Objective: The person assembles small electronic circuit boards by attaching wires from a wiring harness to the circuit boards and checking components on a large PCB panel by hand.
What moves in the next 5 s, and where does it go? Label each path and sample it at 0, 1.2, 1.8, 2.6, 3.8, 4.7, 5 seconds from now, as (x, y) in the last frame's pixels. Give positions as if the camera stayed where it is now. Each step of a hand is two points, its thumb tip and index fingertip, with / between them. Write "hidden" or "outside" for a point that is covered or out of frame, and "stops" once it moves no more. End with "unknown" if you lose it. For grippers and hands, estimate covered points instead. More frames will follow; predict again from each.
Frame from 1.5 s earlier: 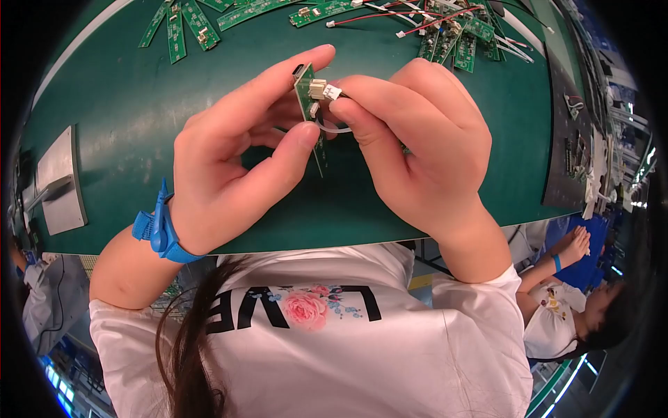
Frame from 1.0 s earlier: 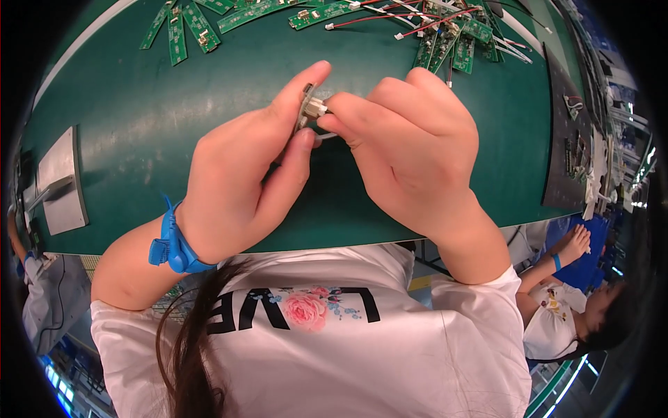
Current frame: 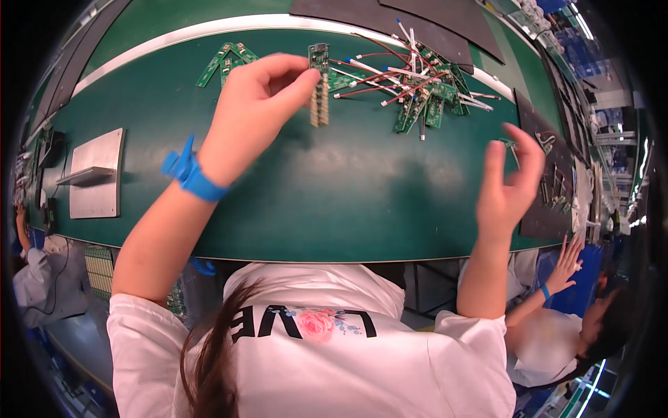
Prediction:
narrow green circuit board with white socket: (318, 84) (328, 175) (339, 166) (343, 185) (336, 143) stops
green circuit board with ribbon cable and red wire: hidden hidden (449, 109) (399, 175) (376, 149) (381, 158) (380, 157)
left hand: (314, 81)/(314, 74) (309, 196)/(313, 177) (316, 169)/(328, 164) (327, 168)/(328, 182) (322, 155)/(335, 138) (318, 143)/(334, 128) (318, 143)/(334, 128)
right hand: (491, 141)/(510, 125) (365, 171)/(363, 156) (453, 107)/(456, 115) (399, 175)/(404, 183) (379, 154)/(378, 150) (361, 156)/(361, 153) (361, 157)/(361, 153)

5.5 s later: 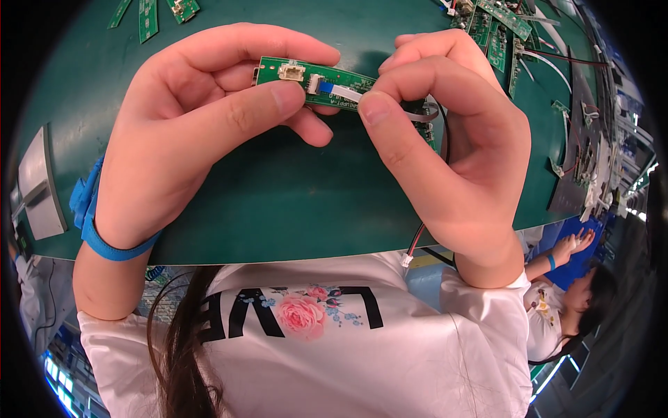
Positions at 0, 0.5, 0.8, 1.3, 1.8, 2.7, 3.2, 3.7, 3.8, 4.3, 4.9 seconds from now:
narrow green circuit board with white socket: (318, 84) (309, 68) (303, 66) (305, 61) (283, 42) (275, 35) (291, 59) (307, 81) (312, 84) (345, 90) (457, 77)
green circuit board with ribbon cable and red wire: (423, 123) (418, 125) (415, 132) (411, 137) (402, 153) (268, 105) (320, 139) (333, 165) (335, 170) (344, 189) (498, 96)
narrow green circuit board with white socket: (183, 8) (183, 8) (183, 8) (183, 8) (183, 8) (183, 8) (183, 8) (183, 8) (183, 8) (183, 8) outside
left hand: (288, 94)/(319, 51) (303, 104)/(327, 48) (292, 100)/(321, 51) (292, 88)/(317, 45) (244, 40)/(272, 1) (247, 45)/outside (268, 81)/outside (276, 124)/(311, 83) (272, 122)/(308, 86) (320, 155)/(350, 54) (178, 31)/(172, 10)
right hand: (370, 110)/(376, 107) (368, 105)/(369, 103) (361, 105)/(364, 102) (352, 102)/(354, 87) (387, 121)/(355, 88) (535, 172)/(411, 27) (425, 122)/(374, 91) (337, 110)/(351, 101) (339, 108)/(353, 99) (340, 120)/(344, 118) (594, 140)/(606, 146)

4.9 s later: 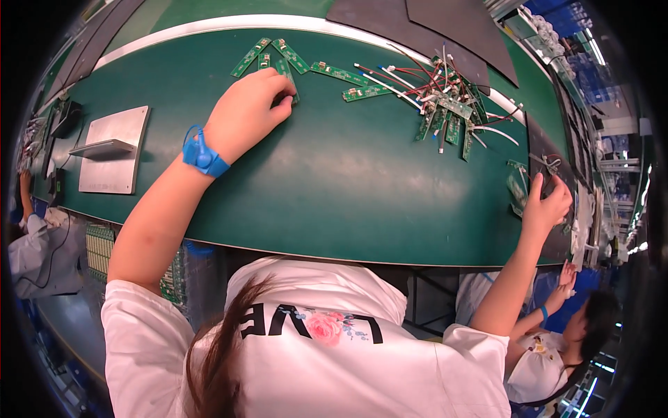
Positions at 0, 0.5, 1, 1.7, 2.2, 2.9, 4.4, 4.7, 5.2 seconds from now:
narrow green circuit board with white socket: (437, 157) (494, 151) (494, 151) (494, 151) (518, 158) (522, 202) hidden hidden hidden
green circuit board with ribbon cable and red wire: (441, 152) (479, 135) (479, 135) (479, 135) (474, 145) (519, 192) stops
narrow green circuit board with white socket: (285, 78) (302, 151) (314, 193) (342, 237) (340, 204) (340, 195) (393, 188) (381, 168) (389, 166)
green circuit board with ribbon cable and red wire: hidden hidden hidden hidden hidden hidden (433, 81) (409, 129) (405, 163)
tangled pile of wired green circuit boards: (449, 102) (449, 102) (449, 102) (449, 102) (449, 102) (449, 102) (382, 85) (383, 96) (383, 96)
left hand: (290, 103)/(288, 89) (302, 158)/(301, 131) (287, 201)/(299, 181) (316, 251)/(323, 244) (321, 218)/(327, 206) (326, 205)/(330, 197) (378, 199)/(383, 191) (370, 178)/(379, 176) (373, 162)/(377, 181)
right hand: (544, 176)/(556, 177) (405, 169)/(423, 148) (330, 203)/(333, 183) (363, 234)/(359, 232) (522, 173)/(521, 174) (549, 200)/(560, 206) (429, 83)/(432, 75) (413, 132)/(402, 107) (404, 164)/(399, 144)

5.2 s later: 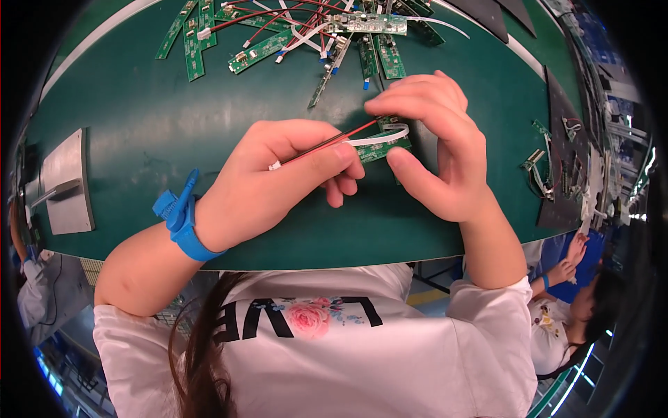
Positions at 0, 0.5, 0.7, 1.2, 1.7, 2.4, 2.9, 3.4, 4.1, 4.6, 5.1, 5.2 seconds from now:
narrow green circuit board with white socket: (371, 149) (355, 165) (356, 145) (353, 135) (349, 149) (350, 150) (341, 149) (321, 145) (312, 102) (320, 112) (327, 118) (329, 119)
green circuit board with ribbon cable and red wire: (396, 141) (406, 189) (399, 178) (387, 174) (389, 183) (389, 186) (390, 190) (390, 196) (402, 204) (407, 198) hidden hidden
left hand: (343, 149)/(354, 173) (350, 179)/(361, 187) (349, 164)/(372, 133) (333, 147)/(347, 114) (335, 159)/(355, 127) (340, 164)/(358, 135) (341, 166)/(358, 136) (334, 161)/(338, 135) (317, 118)/(323, 86) (326, 150)/(338, 101) (320, 153)/(349, 106) (325, 155)/(351, 106)
right hand: (393, 140)/(383, 114) (374, 161)/(379, 153) (403, 135)/(402, 133) (395, 150)/(400, 151) (389, 158)/(392, 156) (385, 165)/(385, 160) (383, 162)/(382, 157) (363, 162)/(365, 155) (391, 141)/(385, 122) (380, 151)/(369, 135) (387, 150)/(376, 139) (387, 153)/(377, 140)

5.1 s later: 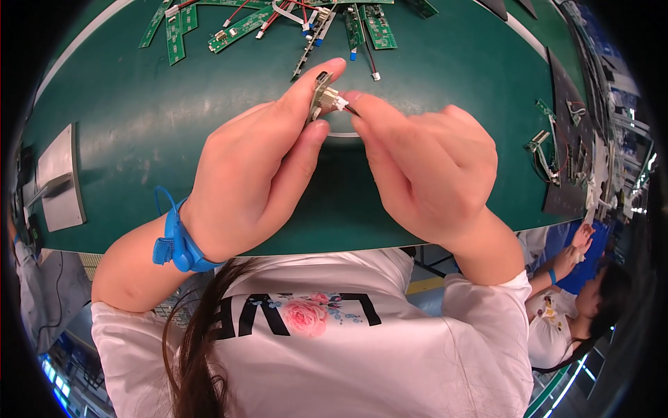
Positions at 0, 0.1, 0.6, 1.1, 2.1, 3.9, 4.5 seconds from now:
narrow green circuit board with white socket: (318, 99) (320, 101) (326, 103) (335, 109) (522, 143) hidden hidden
green circuit board with ribbon cable and red wire: hidden hidden hidden (372, 190) (526, 76) (516, 65) (516, 65)
narrow green circuit board with white socket: (241, 29) (241, 29) (241, 29) (241, 29) (241, 29) (340, 140) (318, 141)
left hand: (296, 127)/(327, 75) (301, 128)/(329, 75) (305, 131)/(336, 89) (304, 137)/(337, 97) (312, 84)/(303, 50) (301, 179)/(306, 159) (305, 148)/(318, 139)
right hand: (371, 121)/(355, 106) (371, 124)/(357, 107) (380, 132)/(368, 115) (356, 127)/(360, 126) (539, 78)/(549, 81) (372, 63)/(363, 61) (351, 41)/(350, 36)

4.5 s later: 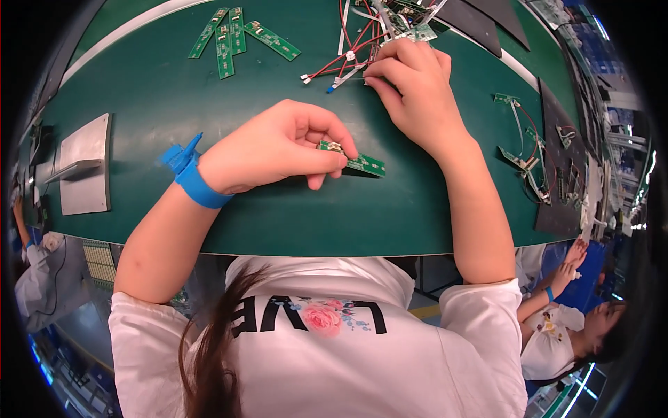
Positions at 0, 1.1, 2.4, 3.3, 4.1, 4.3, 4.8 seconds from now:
narrow green circuit board with white socket: (352, 160) (373, 113) (348, 131) (348, 117) (349, 124) stops
green circuit board with ribbon cable and red wire: (407, 40) (411, 156) (372, 154) (396, 160) (391, 159) stops
left hand: (342, 164)/(350, 158) (349, 152)/(362, 127) (332, 125)/(349, 108) (337, 114)/(353, 99) unknown
right hand: (375, 81)/(374, 76) (400, 126)/(406, 127) (382, 130)/(385, 126) (388, 121)/(388, 119) (377, 128)/(382, 123) (377, 130)/(380, 123) (373, 131)/(375, 125)

